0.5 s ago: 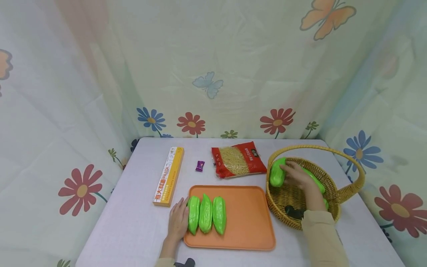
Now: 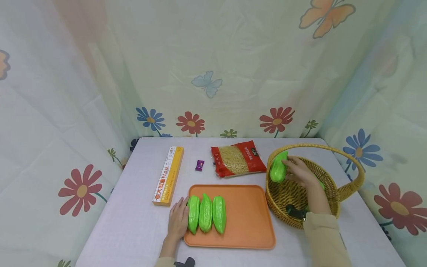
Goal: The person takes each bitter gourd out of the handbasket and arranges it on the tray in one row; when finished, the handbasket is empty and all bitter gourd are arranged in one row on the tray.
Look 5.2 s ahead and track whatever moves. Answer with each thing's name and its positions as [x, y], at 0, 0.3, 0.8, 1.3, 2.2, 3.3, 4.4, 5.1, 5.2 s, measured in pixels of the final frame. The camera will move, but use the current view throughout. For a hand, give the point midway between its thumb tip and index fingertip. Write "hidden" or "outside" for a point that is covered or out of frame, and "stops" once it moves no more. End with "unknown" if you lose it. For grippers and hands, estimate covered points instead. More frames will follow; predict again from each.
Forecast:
green bitter gourd: [278, 168] [278, 169] [276, 174] [270, 182] [246, 198] [232, 213] stops
right hand: [295, 157] [295, 158] [295, 163] [287, 172] [258, 185] [243, 200] [245, 202] [255, 195] [258, 193]

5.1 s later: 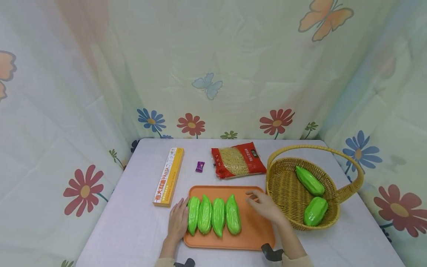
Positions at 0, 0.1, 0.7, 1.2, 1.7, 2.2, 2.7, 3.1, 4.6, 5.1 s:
green bitter gourd: [310, 180] [310, 180] [310, 180] [310, 180] [307, 181] [307, 180] [306, 177] [304, 178] [292, 170] [287, 176]
right hand: [254, 196] [258, 194] [280, 177] [292, 170] [308, 168] [318, 174] [317, 176] [313, 177] [302, 163] [299, 169]

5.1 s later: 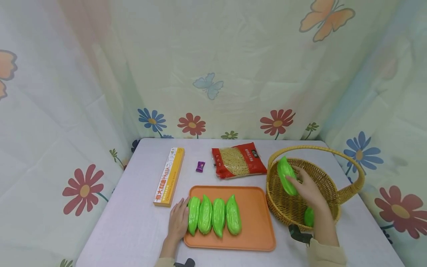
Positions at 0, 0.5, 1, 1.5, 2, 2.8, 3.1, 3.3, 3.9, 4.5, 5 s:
green bitter gourd: [288, 177] [278, 183] [268, 191] [256, 199] [251, 210] [247, 213] stops
right hand: [300, 170] [290, 176] [279, 184] [267, 192] [259, 203] [256, 206] [258, 205] [260, 204] [273, 192] [304, 187] [321, 193]

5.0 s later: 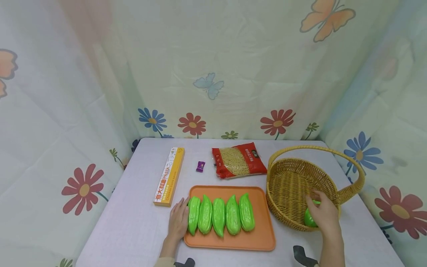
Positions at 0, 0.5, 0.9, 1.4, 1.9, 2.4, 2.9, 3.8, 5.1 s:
green bitter gourd: [312, 214] [312, 211] [310, 209] [305, 201] [299, 197] [298, 195] [295, 194] [288, 190] [257, 202]
right hand: [321, 193] [324, 198] [323, 200] [318, 200] [311, 197] [309, 193] [306, 189] [300, 186] [268, 197]

